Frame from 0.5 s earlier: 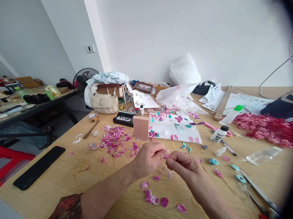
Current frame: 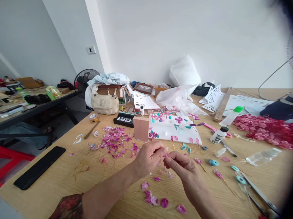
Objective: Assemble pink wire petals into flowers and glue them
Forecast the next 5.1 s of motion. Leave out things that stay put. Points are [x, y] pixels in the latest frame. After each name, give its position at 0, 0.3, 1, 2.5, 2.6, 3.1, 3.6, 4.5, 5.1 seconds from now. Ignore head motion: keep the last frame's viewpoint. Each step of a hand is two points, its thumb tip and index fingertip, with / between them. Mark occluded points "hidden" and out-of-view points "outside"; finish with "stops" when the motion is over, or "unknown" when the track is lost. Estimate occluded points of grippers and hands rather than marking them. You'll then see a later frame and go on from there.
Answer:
pink wire petal: [166, 156] [162, 156] [172, 150] [173, 150] [173, 148] [177, 154] [179, 157] [180, 160] [178, 159]
looped gold wire strand: [201, 210] [201, 210] [201, 210] [201, 210] [201, 210] [202, 202] [204, 194] [179, 171] [178, 170]
left hand: [165, 147]/[162, 157] [164, 148]/[159, 157] [163, 144]/[167, 150] [173, 157]/[173, 157] [172, 157]/[173, 156] [176, 163]/[176, 158] [179, 165]/[180, 157] [185, 172]/[186, 163] [181, 165]/[183, 166]
right hand: [164, 156]/[168, 169] [165, 156]/[164, 167] [171, 151]/[170, 156] [209, 170]/[210, 171] [225, 189]/[232, 199] [201, 205]/[195, 200] [199, 184]/[201, 187] [182, 155]/[186, 160] [178, 157]/[185, 158]

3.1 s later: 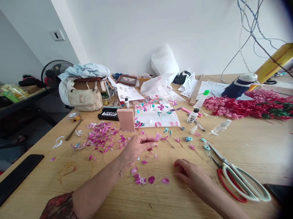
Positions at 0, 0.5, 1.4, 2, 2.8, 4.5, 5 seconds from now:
looped gold wire strand: [177, 170] [177, 164] [159, 150] [157, 150] [158, 149] [179, 180] [179, 180]
left hand: [158, 145]/[157, 141] [159, 146]/[161, 139] [164, 151]/[166, 143] [161, 145]/[163, 146] [162, 146]/[162, 146] [159, 145]/[157, 142] [158, 146]/[157, 144]
right hand: [180, 174]/[175, 171] [176, 157]/[177, 160] [161, 137]/[165, 140] [158, 139]/[164, 139] [160, 141]/[161, 148] unknown

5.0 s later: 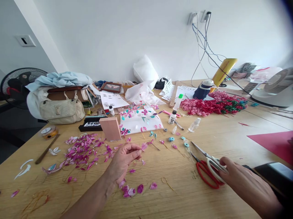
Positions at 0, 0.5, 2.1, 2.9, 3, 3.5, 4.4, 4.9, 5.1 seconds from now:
pink wire petal: [144, 147] [143, 147] [140, 141] [138, 136] [138, 137] [136, 137] [135, 136] [132, 138] [130, 140]
red-handled scissors: [204, 170] [203, 169] [182, 144] [146, 130] [146, 131] [144, 132] [143, 133] [136, 135] [133, 136]
left hand: [142, 151]/[141, 150] [142, 151]/[141, 150] [138, 147]/[137, 145] [132, 144]/[137, 147] [133, 145]/[138, 148] [132, 146]/[135, 148] [131, 144]/[135, 144] [132, 143]/[132, 140] [135, 147]/[131, 145]

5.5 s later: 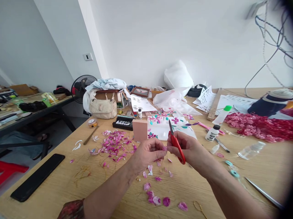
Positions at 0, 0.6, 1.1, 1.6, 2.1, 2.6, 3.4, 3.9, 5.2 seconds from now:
pink wire petal: [165, 148] [158, 132] [157, 132] stops
red-handled scissors: [175, 143] [180, 158] [175, 162] [175, 161] [175, 161] stops
left hand: [169, 152]/[165, 150] [157, 129]/[156, 132] [157, 129]/[156, 132] [159, 130]/[157, 133] stops
right hand: [165, 149]/[171, 146] [171, 152]/[175, 157] [169, 155]/[173, 163] [169, 155]/[173, 162] [168, 156]/[174, 163] [170, 156]/[174, 163] [170, 157]/[173, 164] [170, 156]/[175, 166] [168, 156]/[174, 167]

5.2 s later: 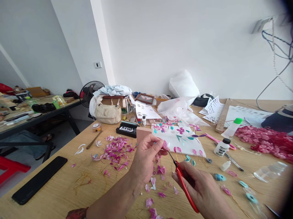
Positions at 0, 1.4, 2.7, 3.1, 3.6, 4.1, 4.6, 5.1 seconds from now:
pink wire petal: [165, 145] [166, 145] [176, 156] [174, 155] [176, 156] [177, 156] [167, 147] [171, 151]
red-handled scissors: [182, 179] [184, 177] [198, 158] [198, 160] [197, 157] [198, 159] [197, 168] [190, 163]
left hand: [164, 141]/[162, 145] [165, 141]/[163, 146] [177, 153]/[174, 158] [175, 151]/[172, 156] [176, 153]/[174, 158] [176, 152]/[173, 159] [166, 143]/[164, 148] [167, 146]/[169, 144]
right hand: [174, 170]/[180, 183] [176, 171]/[185, 183] [182, 157]/[187, 153] [181, 157]/[186, 154] [181, 154]/[189, 153] [183, 154]/[189, 154] [183, 164]/[187, 164] [177, 163]/[179, 162]

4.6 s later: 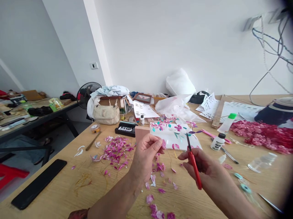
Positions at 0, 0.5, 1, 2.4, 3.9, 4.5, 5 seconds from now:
pink wire petal: [163, 144] [167, 148] [171, 151] [160, 142] stops
red-handled scissors: [193, 162] [186, 158] [184, 162] [182, 175] stops
left hand: [163, 140]/[161, 145] [164, 142]/[166, 141] [172, 153]/[171, 153] [159, 138]/[158, 141] stops
right hand: [180, 160]/[183, 159] [173, 159]/[176, 157] [177, 164]/[174, 161] [169, 168]/[180, 182] stops

